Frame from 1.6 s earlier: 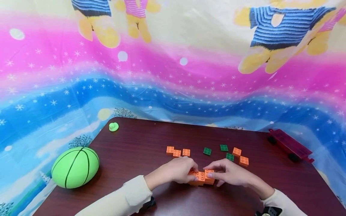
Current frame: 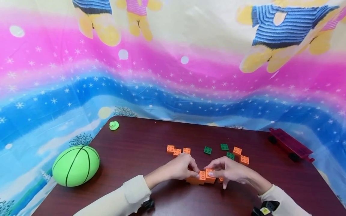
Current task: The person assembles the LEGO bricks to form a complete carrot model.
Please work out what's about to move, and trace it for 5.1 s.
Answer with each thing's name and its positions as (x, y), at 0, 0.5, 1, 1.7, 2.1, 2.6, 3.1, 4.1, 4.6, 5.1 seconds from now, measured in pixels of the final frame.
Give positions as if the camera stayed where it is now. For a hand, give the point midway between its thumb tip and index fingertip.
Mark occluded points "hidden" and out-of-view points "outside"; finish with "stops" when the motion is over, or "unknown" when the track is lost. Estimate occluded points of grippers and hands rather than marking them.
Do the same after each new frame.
orange LEGO carrot assembly: (198, 179) (199, 181) (199, 181) (193, 176) (193, 175) (192, 175) (193, 176) stops
orange square LEGO brick: (177, 152) (177, 152) (177, 152) (177, 152) (177, 152) (179, 147) (189, 160) (191, 169) stops
left hand: (198, 176) (198, 178) (199, 178) (186, 152) (174, 150) (178, 148) (188, 162) (189, 172) stops
right hand: (205, 172) (203, 174) (204, 173) (195, 178) (194, 178) (193, 178) (194, 179) stops

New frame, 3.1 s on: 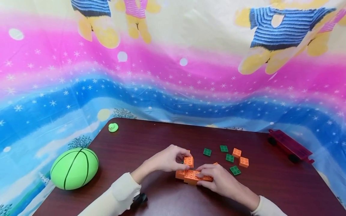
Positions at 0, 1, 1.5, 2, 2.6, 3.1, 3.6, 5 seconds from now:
orange square LEGO brick: (188, 161) (190, 171) (190, 172) (190, 172) (189, 172) (189, 174) (189, 172) hidden
orange square LEGO brick: (186, 153) (186, 153) (186, 153) (186, 153) (186, 153) (186, 153) (186, 153) (195, 151)
left hand: (188, 164) (188, 174) stops
right hand: (194, 181) (195, 181) (195, 181) (195, 181) (194, 181) (195, 180) (193, 166) (192, 155)

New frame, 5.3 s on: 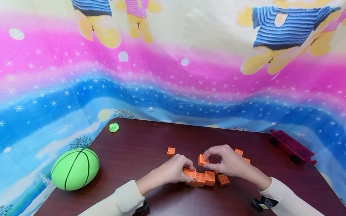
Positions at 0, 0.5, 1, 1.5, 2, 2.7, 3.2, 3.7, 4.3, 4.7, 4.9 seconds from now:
orange square LEGO brick: (203, 160) (201, 171) (200, 174) (199, 174) (199, 174) (199, 174) hidden hidden hidden hidden hidden
left hand: (191, 178) (191, 178) (191, 178) (192, 178) (192, 177) (192, 178) (191, 178) (191, 177) (172, 141) (172, 154) (171, 156)
right hand: (201, 164) (198, 175) (196, 178) (197, 180) (198, 181) (198, 181) (199, 183) stops

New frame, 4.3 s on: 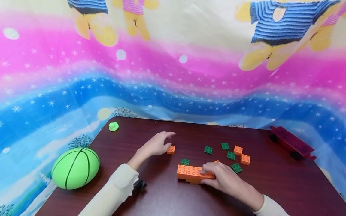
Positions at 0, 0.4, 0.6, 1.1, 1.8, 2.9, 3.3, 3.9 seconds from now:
orange square LEGO brick: (171, 150) (171, 151) (171, 153) (180, 152) (186, 166) stops
left hand: (172, 139) (172, 152) (171, 154) (180, 155) (186, 169) (187, 171) stops

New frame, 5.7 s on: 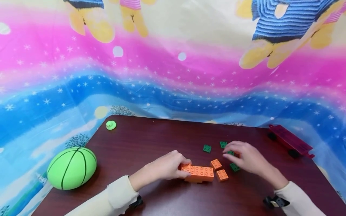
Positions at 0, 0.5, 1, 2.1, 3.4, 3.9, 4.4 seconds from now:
orange square LEGO brick: (245, 159) (245, 159) (245, 157) (205, 164) (197, 165) stops
right hand: (220, 156) (235, 151) (237, 157) (198, 164) (190, 168) stops

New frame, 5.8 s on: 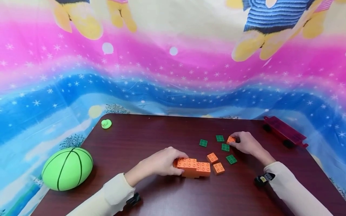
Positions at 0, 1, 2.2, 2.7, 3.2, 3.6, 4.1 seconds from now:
orange square LEGO brick: (231, 140) (202, 162) (202, 163) (201, 163) (201, 164) (201, 163) hidden
right hand: (226, 140) (197, 162) (196, 167) (197, 168) (197, 168) (197, 167) (206, 155)

